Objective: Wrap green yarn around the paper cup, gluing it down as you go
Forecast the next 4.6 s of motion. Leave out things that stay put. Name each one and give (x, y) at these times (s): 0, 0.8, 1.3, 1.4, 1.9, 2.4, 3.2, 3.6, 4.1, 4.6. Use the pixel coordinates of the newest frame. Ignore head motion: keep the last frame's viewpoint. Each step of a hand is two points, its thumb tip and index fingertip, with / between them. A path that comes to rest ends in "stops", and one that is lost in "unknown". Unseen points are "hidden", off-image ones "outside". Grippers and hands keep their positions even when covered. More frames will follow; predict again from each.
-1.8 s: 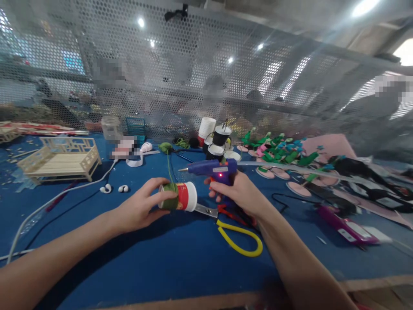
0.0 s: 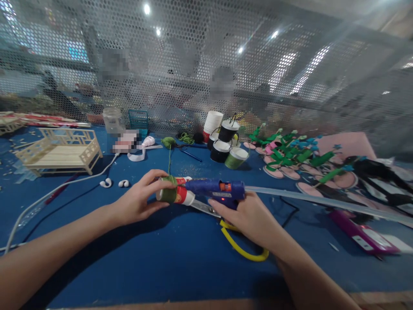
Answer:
red and white paper cup: (176, 193) (176, 194) (179, 197) (178, 196) (176, 192) (174, 191) (176, 198) (177, 194) (178, 193) (181, 200)
blue hot glue gun: (219, 189) (220, 190) (219, 187) (219, 188) (218, 190) (218, 194) (218, 190) (218, 180) (215, 166) (222, 176)
left hand: (165, 199)/(175, 187) (166, 200)/(175, 189) (164, 201)/(178, 200) (164, 200)/(178, 201) (164, 200)/(174, 192) (167, 199)/(173, 183) (167, 205)/(175, 190) (164, 203)/(176, 197) (165, 202)/(176, 199) (164, 206)/(178, 206)
right hand: (211, 199)/(211, 205) (212, 200)/(211, 207) (212, 196)/(210, 199) (211, 196)/(211, 200) (210, 201)/(212, 202) (209, 207)/(209, 206) (210, 199)/(209, 199) (209, 192)/(214, 196) (211, 170)/(218, 180) (168, 171)/(170, 183)

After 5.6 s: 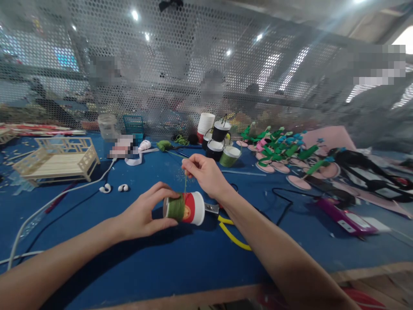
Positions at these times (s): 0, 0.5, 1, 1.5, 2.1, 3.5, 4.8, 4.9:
red and white paper cup: (185, 208) (187, 208) (187, 207) (187, 206) (178, 201) (184, 207) (176, 192) (175, 190)
green yarn: (183, 160) (179, 167) (175, 168) (172, 166) (168, 164) (168, 166) (162, 161) (162, 161)
left hand: (176, 220)/(180, 199) (175, 221)/(182, 205) (172, 214)/(183, 211) (167, 208)/(181, 212) (177, 209)/(173, 189) (176, 216)/(183, 196) (166, 199)/(173, 189) (164, 198)/(172, 188)
right hand: (181, 160)/(185, 170) (175, 170)/(181, 179) (174, 177)/(180, 185) (173, 180)/(180, 187) (171, 179)/(178, 185) (166, 180)/(174, 185) (205, 182)/(205, 185) (204, 186)/(203, 191)

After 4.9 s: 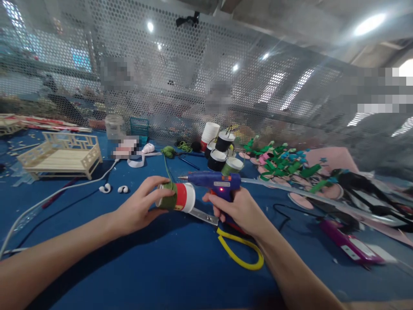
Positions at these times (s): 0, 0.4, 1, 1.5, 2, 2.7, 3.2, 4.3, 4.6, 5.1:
blue hot glue gun: (217, 182) (217, 189) (217, 192) (215, 195) (214, 199) (215, 194) (214, 194) (213, 199) (214, 197) (212, 193)
left hand: (165, 203)/(174, 194) (164, 200)/(174, 195) (166, 203)/(173, 191) (166, 203)/(171, 188) (167, 204)/(170, 186) (166, 205)/(174, 193) (166, 206)/(174, 199) (167, 204)/(170, 186) (167, 206)/(171, 190) (166, 207)/(174, 200)
right hand: (206, 195)/(205, 200) (206, 200)/(212, 208) (207, 202)/(217, 215) (207, 203)/(205, 207) (204, 207)/(203, 211) (208, 204)/(205, 207) (205, 202)/(204, 206) (204, 207)/(202, 210) (207, 204)/(203, 209) (205, 201)/(204, 204)

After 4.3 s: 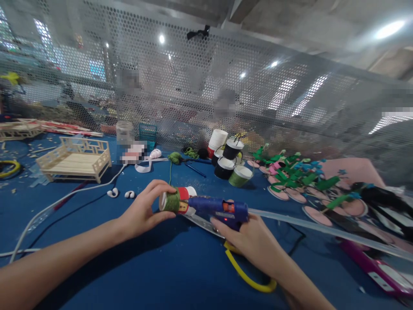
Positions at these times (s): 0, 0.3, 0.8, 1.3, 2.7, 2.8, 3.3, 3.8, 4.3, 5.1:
red and white paper cup: (177, 201) (179, 203) (183, 207) (183, 208) (184, 206) (185, 208) (186, 214) (191, 223) (192, 225) (190, 218)
blue hot glue gun: (222, 209) (223, 208) (221, 203) (221, 204) (208, 189) hidden hidden hidden hidden hidden
green yarn: (172, 171) (172, 171) (172, 171) (172, 171) (172, 171) (172, 171) (195, 173) (192, 178) (184, 180) (181, 179)
left hand: (174, 211)/(177, 192) (174, 213)/(178, 196) (172, 214)/(181, 207) (172, 213)/(182, 207) (171, 212)/(181, 211) (169, 212)/(182, 215) (176, 223)/(184, 205) (180, 235)/(187, 212) (178, 231)/(188, 224) (182, 238)/(187, 199)
right hand: (212, 217)/(209, 219) (215, 214)/(211, 218) (212, 210)/(212, 213) (214, 211)/(211, 214) (204, 182)/(205, 190) (190, 178)/(189, 192) (191, 174)/(195, 182) (189, 177)/(196, 186) (182, 190)/(188, 200) (185, 189)/(194, 198)

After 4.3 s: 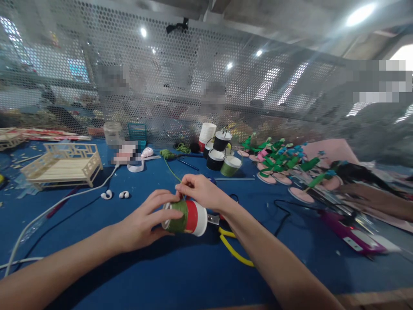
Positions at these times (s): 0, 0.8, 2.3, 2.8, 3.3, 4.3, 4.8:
red and white paper cup: (185, 217) (184, 212) (189, 221) (193, 200) (181, 208) (179, 204) (178, 203)
blue hot glue gun: hidden hidden (209, 186) (209, 186) (209, 186) (216, 171) (216, 186)
green yarn: (176, 177) (173, 176) (175, 176) (171, 170) stops
left hand: (172, 224)/(182, 216) (177, 230)/(179, 194) (178, 234)/(189, 208) (176, 226)/(182, 202) (173, 220)/(179, 198) unknown
right hand: (174, 186)/(181, 194) (177, 185)/(186, 192) (169, 194)/(180, 197) unknown

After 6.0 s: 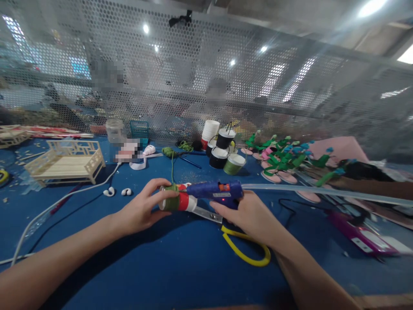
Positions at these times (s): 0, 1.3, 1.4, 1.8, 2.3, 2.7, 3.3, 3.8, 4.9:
left hand: (167, 207)/(178, 195) (169, 208)/(180, 202) (169, 208)/(179, 198) (171, 208)/(176, 191) (170, 207)/(175, 189) (169, 210)/(179, 198) (172, 210)/(176, 190) (172, 204)/(173, 186) (171, 214)/(180, 200)

